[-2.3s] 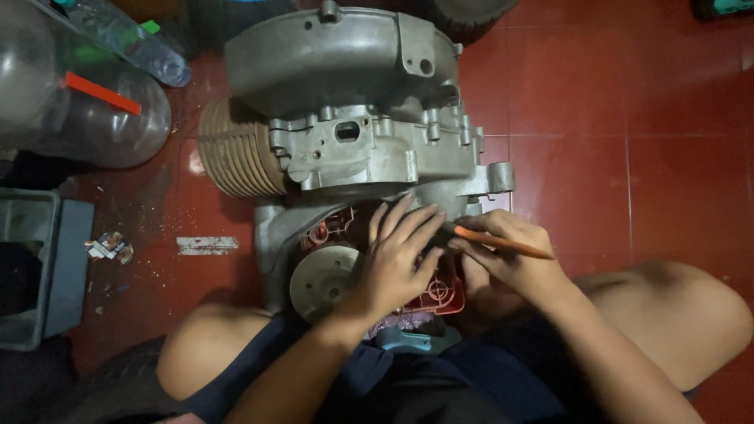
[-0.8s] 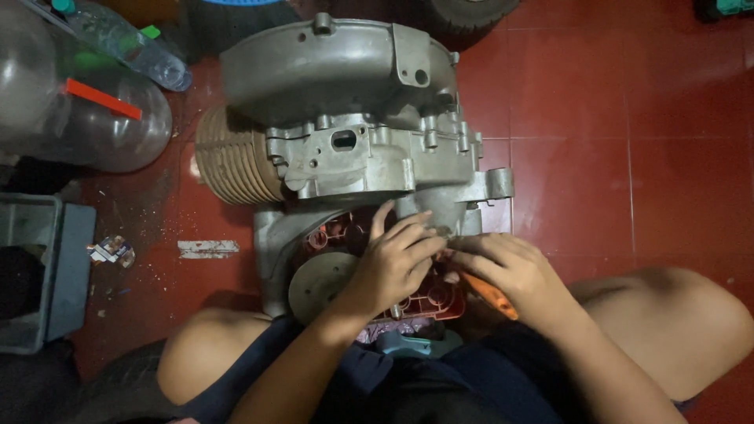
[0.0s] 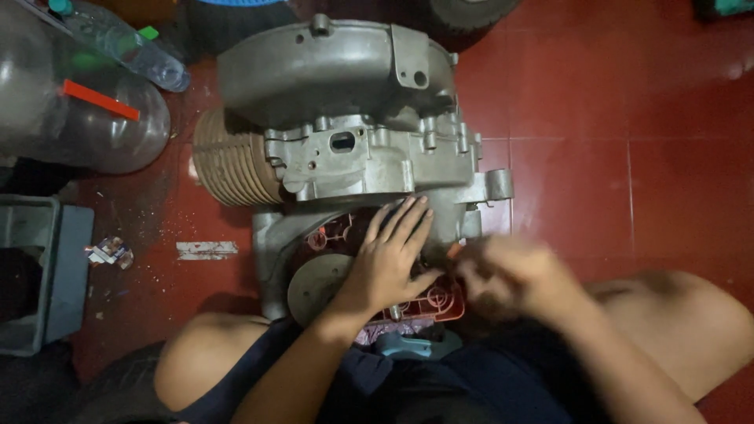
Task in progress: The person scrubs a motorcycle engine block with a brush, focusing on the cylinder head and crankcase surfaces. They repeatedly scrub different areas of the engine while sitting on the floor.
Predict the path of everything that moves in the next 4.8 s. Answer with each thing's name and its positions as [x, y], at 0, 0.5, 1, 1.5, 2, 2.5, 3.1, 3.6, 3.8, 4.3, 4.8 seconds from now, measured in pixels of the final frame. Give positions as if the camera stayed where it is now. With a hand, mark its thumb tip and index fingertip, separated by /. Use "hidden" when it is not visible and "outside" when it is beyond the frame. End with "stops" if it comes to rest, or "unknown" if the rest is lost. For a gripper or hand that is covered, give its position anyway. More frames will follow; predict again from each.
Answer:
orange-handled brush: [471, 261] [513, 250] [526, 243] [509, 241] [529, 249] [495, 264] [508, 210] [463, 263] [461, 248] [420, 270] [431, 255]
left hand: [437, 270]/[433, 213] [442, 266]/[448, 213] [437, 262]/[448, 214] [436, 262]/[449, 214] [434, 263]/[449, 214] [430, 269]/[449, 215] [431, 261]/[442, 212] [435, 258]/[429, 212] [432, 266]/[425, 210] [398, 259]/[396, 213] [406, 273]/[383, 211]
right hand: [461, 274]/[468, 268] [495, 268]/[507, 254] [492, 247]/[497, 237] [501, 259]/[500, 253] [486, 259]/[479, 247] [474, 274]/[472, 263] [502, 220]/[502, 209] [460, 266]/[444, 250] [448, 246]/[446, 236] [422, 268]/[411, 267] [430, 251]/[413, 238]

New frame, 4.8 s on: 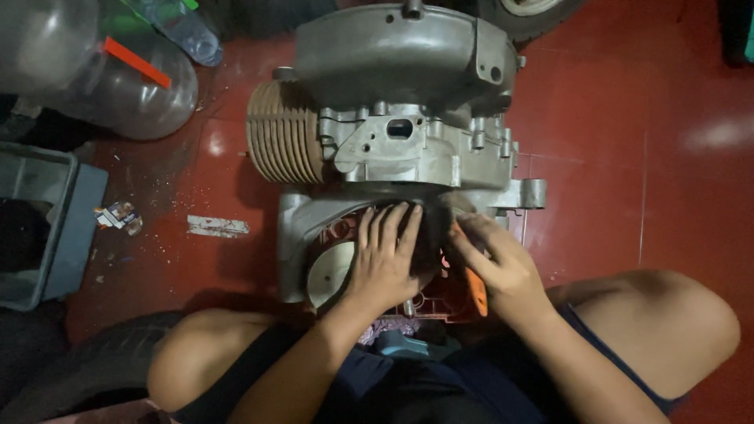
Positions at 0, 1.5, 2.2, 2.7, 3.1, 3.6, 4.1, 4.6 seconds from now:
orange-handled brush: [465, 253] [363, 333] [356, 321] [358, 349] [367, 335] [388, 323] [387, 359] [410, 305]
round metal cylinder head: [343, 280] [362, 278] stops
left hand: [430, 270]/[420, 205] [334, 240]/[353, 234] [308, 231]/[356, 235] [323, 236]/[356, 236] [345, 250]/[353, 235] [345, 251]/[348, 236] [357, 256]/[348, 234] [357, 254]/[346, 241]
right hand: [464, 250]/[449, 235] [362, 341]/[350, 330] [355, 308]/[350, 303] [360, 349]/[361, 351] [366, 351]/[377, 349] [391, 332]/[384, 330] [389, 361]/[393, 362] [394, 338]/[402, 342]

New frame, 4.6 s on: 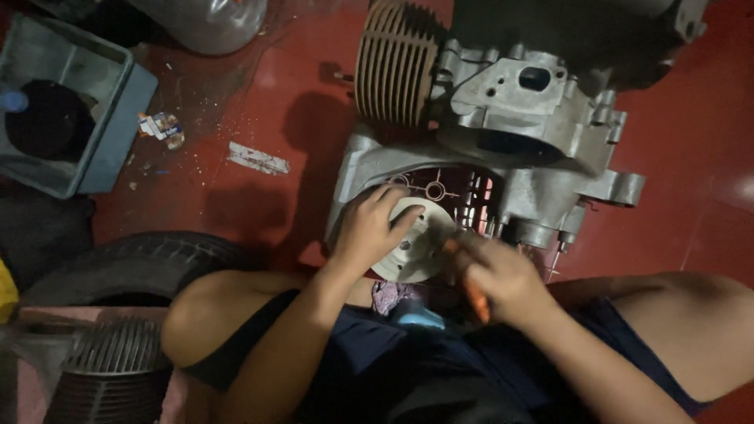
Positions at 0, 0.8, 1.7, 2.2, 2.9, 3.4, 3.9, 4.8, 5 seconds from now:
orange-handled brush: [465, 273] [472, 256] [452, 300] [426, 340] [448, 293] [427, 324] [449, 303] [464, 268] [431, 323]
left hand: [419, 212]/[408, 197] [421, 222]/[405, 196] [412, 216]/[396, 200] [427, 223]/[412, 205] [395, 200]/[385, 197] [392, 202]/[395, 186] [422, 222]/[406, 190] [410, 210]/[395, 194] [409, 212]/[397, 200]
right hand: [443, 302]/[450, 308] [466, 264]/[468, 247] [446, 296]/[457, 307] [430, 350]/[416, 338] [444, 288]/[444, 284] [420, 316]/[432, 318] [445, 305]/[456, 310] [456, 278]/[454, 259] [424, 334]/[434, 322]

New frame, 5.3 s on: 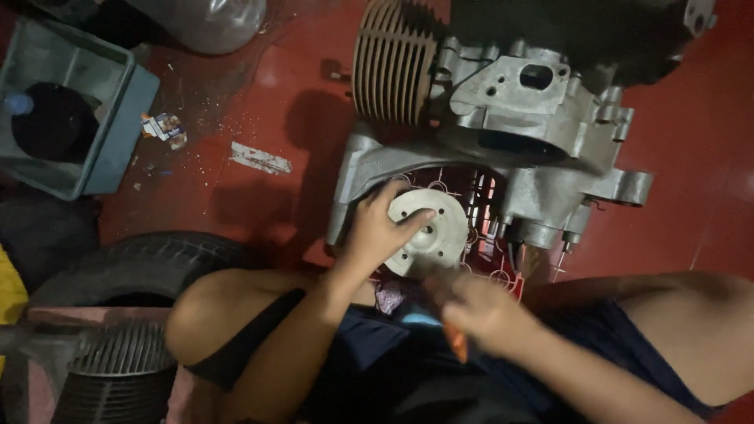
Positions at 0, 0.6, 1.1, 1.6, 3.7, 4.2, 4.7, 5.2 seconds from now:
orange-handled brush: [448, 312] [465, 291] [472, 275] [449, 303] [453, 189] [438, 197] [435, 170] [374, 172]
round metal cylinder head: [425, 231] [416, 238] [416, 238] [417, 234] [410, 241] stops
left hand: [431, 214]/[409, 187] [409, 223]/[390, 197] [427, 228]/[405, 195] [428, 224]/[387, 194] [230, 292]/[249, 279] [156, 301]/[183, 274] [386, 166]/[394, 153] [317, 170]/[327, 164]
right hand: [444, 304]/[431, 284] [461, 287]/[471, 294] [424, 329]/[423, 316] [446, 309]/[442, 317] [443, 198]/[435, 176] [420, 197]/[421, 181] [426, 192]/[424, 163] [357, 178]/[358, 171]

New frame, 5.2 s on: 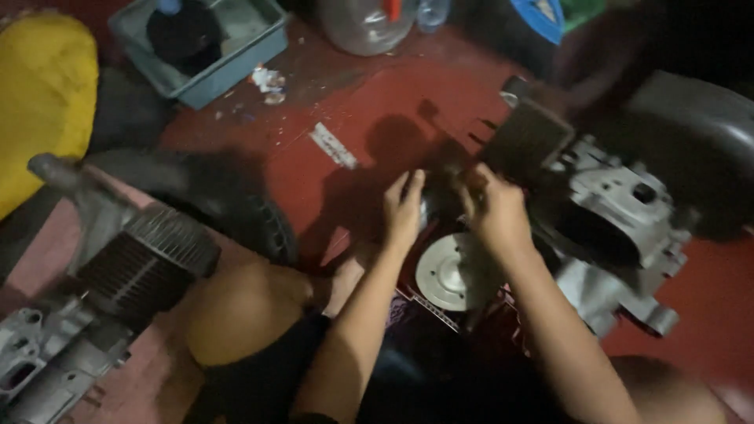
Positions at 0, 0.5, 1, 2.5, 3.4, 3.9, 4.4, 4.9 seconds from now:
orange-handled brush: [471, 191] [444, 194] [467, 181] [662, 139] [650, 207] [641, 172] [717, 183] [680, 185]
left hand: [421, 169]/[424, 169] [416, 150]/[413, 163] [426, 162]/[436, 164] [642, 52]/[629, 74] [659, 109]/[700, 65] [661, 117]/[709, 63] [661, 115]/[711, 63] [655, 119]/[702, 68]
right hand: [455, 189]/[458, 184] [422, 201]/[427, 199] [445, 195]/[453, 185] [666, 131]/[682, 106] [653, 201]/[656, 170] [655, 191]/[657, 149] [697, 189]/[712, 158] [673, 194]/[684, 163]

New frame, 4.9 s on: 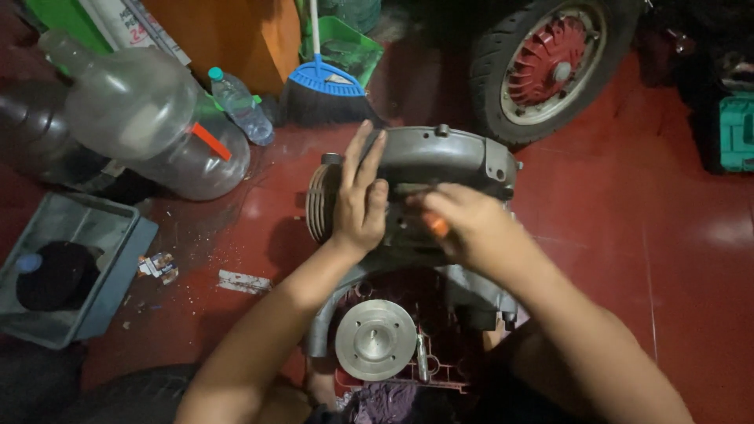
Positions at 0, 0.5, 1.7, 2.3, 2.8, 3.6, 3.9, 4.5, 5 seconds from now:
orange-handled brush: [429, 216] [451, 213] [477, 200] [496, 211] [485, 205] [502, 205] [517, 216] stops
right hand: [431, 224]/[419, 201] [446, 233]/[444, 217] [456, 208]/[455, 196] [470, 214]/[469, 208] [469, 210]/[472, 202] [487, 224]/[481, 205] [496, 230]/[489, 213] [504, 229]/[502, 226] [503, 223]/[503, 213]

